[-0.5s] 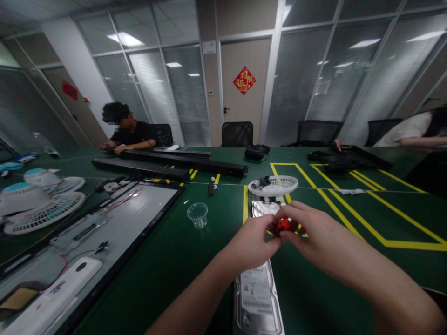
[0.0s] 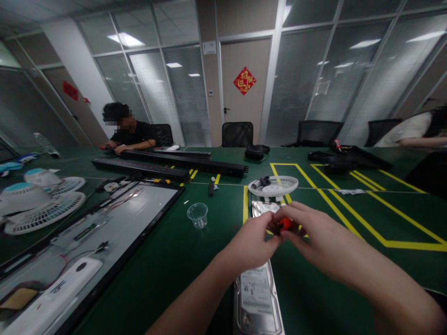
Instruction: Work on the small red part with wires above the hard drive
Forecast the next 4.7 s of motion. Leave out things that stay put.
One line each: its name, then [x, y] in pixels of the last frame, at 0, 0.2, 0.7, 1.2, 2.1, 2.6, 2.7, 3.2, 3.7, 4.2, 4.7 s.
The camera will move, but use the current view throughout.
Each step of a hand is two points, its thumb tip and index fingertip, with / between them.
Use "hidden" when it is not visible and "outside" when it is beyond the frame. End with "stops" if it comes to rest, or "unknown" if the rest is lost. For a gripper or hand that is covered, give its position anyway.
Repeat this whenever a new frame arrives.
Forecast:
left hand: [285, 238]/[288, 230] [290, 245]/[287, 232] [291, 246]/[287, 232] [290, 245]/[288, 231] [286, 242]/[287, 228] [286, 242]/[286, 228] [288, 244]/[284, 230] [287, 243]/[284, 233] [285, 245]/[283, 237] stops
right hand: [288, 229]/[278, 228] [283, 226]/[281, 230] [281, 226]/[285, 231] [281, 228]/[284, 231] [282, 224]/[277, 227] [281, 224]/[276, 228] [276, 226]/[280, 230] [277, 229]/[282, 231] [274, 229]/[281, 231] stops

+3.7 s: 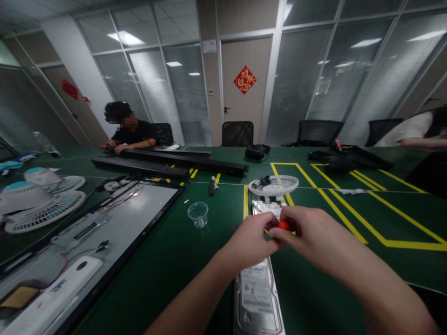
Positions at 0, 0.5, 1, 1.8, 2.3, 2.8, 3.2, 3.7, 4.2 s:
left hand: [286, 244]/[284, 236] [284, 242]/[283, 234] [283, 243]/[282, 234] [286, 242]/[285, 225] stops
right hand: [275, 229]/[282, 231] [274, 227]/[282, 229] [275, 228]/[280, 229] [281, 223]/[275, 225] [280, 222]/[277, 226] [283, 221]/[275, 227] [285, 225]/[273, 227] [284, 226]/[272, 225] [283, 223]/[275, 227]

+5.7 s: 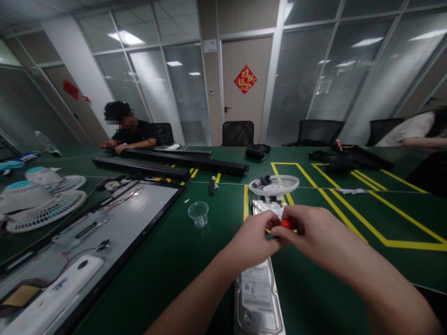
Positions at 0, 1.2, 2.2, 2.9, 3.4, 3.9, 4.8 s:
right hand: [277, 227]/[283, 229] [282, 224]/[281, 227] [278, 224]/[286, 228] [285, 222]/[274, 225] [282, 223]/[276, 225] [279, 224]/[281, 227] [280, 223]/[280, 225]

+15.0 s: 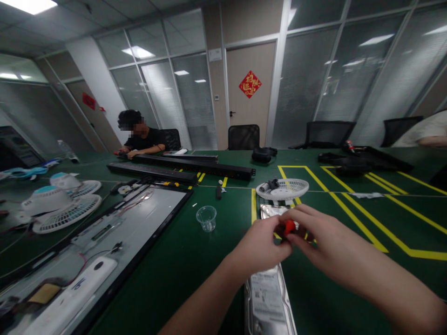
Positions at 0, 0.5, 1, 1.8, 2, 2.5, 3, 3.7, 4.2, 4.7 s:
left hand: [292, 244]/[294, 232] [292, 245]/[294, 232] [294, 246]/[294, 236] [292, 244]/[293, 231] [298, 245]/[297, 234] [298, 246]/[297, 236] [302, 254]/[295, 236] [294, 241]/[296, 229] [306, 256]/[297, 236] [294, 242]/[294, 228]
right hand: [292, 231]/[280, 228] [288, 232]/[284, 228] [287, 230]/[287, 230] [295, 229]/[284, 231] [291, 228]/[288, 232] [290, 228]/[291, 233] [282, 230]/[296, 234] [298, 225]/[283, 228] [283, 228]/[295, 233] [292, 231]/[284, 224]

